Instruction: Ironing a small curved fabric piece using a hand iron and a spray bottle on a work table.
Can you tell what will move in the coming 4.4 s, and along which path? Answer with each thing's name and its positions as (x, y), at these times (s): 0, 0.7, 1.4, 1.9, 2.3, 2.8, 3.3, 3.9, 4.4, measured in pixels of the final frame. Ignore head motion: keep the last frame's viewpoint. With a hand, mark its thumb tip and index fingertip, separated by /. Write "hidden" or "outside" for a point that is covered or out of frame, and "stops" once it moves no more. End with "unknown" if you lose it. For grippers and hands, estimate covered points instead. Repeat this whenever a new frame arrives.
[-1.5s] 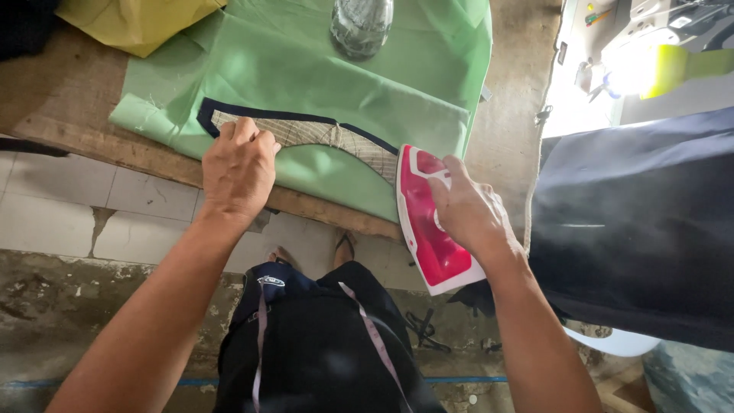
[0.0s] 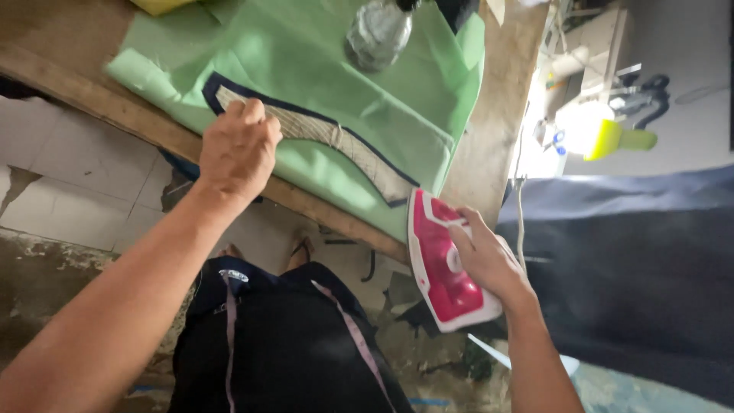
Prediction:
pink and white iron: (450, 262) (401, 193) (422, 229) (488, 232) (532, 197) (457, 184) (398, 170) (386, 159) (394, 158)
curved beige fabric piece with navy trim: (327, 133) (329, 134) (338, 132) (326, 138) (369, 108) (309, 130) (291, 116) stops
left hand: (275, 138)/(266, 139) (269, 135)/(261, 143) (369, 205)/(367, 150) (341, 148)/(342, 131) (412, 100)/(412, 75) (307, 115)/(286, 124) (287, 80)/(259, 39) (307, 120)/(270, 70) (303, 112)/(271, 65)
right hand: (452, 227)/(455, 210) (388, 156)/(395, 138) (426, 196)/(431, 181) (490, 198)/(492, 183) (547, 165)/(537, 151) (453, 155)/(432, 142) (387, 162)/(379, 137) (380, 154)/(370, 127) (385, 146)/(376, 122)

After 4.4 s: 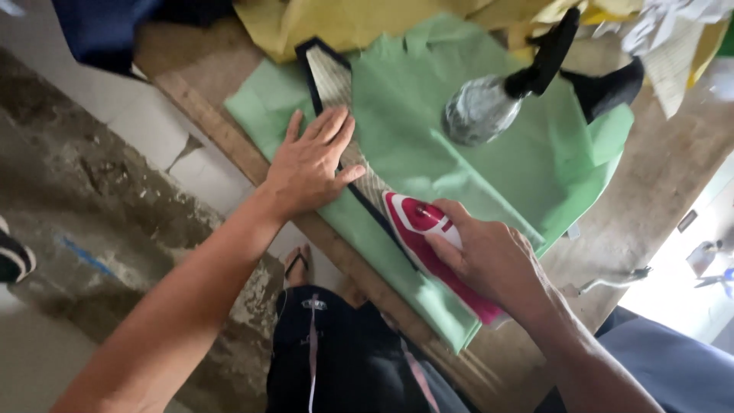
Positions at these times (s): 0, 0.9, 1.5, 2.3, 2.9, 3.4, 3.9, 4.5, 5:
pink and white iron: (439, 252) (400, 210) (412, 224) (448, 254) (498, 290) (429, 265) (410, 243) (414, 250) (438, 272)
curved beige fabric piece with navy trim: (359, 176) (348, 152) (354, 167) (358, 171) (366, 177) (370, 194) (364, 182) (370, 182) (384, 203)
left hand: (366, 175)/(353, 124) (339, 144)/(354, 115) (362, 151)/(353, 114) (371, 171)/(353, 113) (401, 270)/(415, 205) (352, 129)/(344, 86) (361, 118)/(356, 108) (372, 156)/(369, 121) (395, 199)/(369, 122)
right hand: (431, 238)/(435, 206) (386, 192)/(391, 164) (401, 208)/(412, 187) (440, 238)/(450, 214) (496, 279)/(503, 242) (434, 234)/(433, 210) (408, 224)/(416, 193) (409, 235)/(414, 200) (432, 267)/(432, 232)

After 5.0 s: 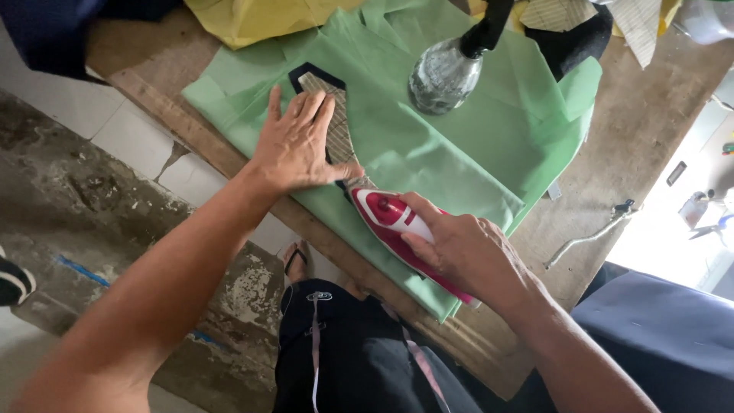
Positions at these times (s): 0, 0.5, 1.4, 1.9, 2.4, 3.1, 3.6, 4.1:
pink and white iron: (411, 241) (433, 254) (427, 247) (423, 241) (424, 231) (441, 256) (401, 211) (463, 242)
curved beige fabric piece with navy trim: (354, 180) (358, 191) (356, 191) (352, 185) (353, 184) (349, 187) (340, 167) (345, 171)
left hand: (364, 175)/(330, 99) (361, 189)/(330, 103) (357, 190)/(336, 95) (337, 159)/(324, 131) (346, 125)/(355, 106) (340, 171)/(343, 116) (340, 161)/(336, 105) (332, 161)/(339, 114)
right hand: (402, 235)/(403, 202) (426, 256)/(420, 219) (422, 237)/(424, 206) (420, 237)/(420, 205) (416, 240)/(416, 199) (419, 264)/(417, 220) (391, 192)/(397, 165) (452, 218)/(453, 188)

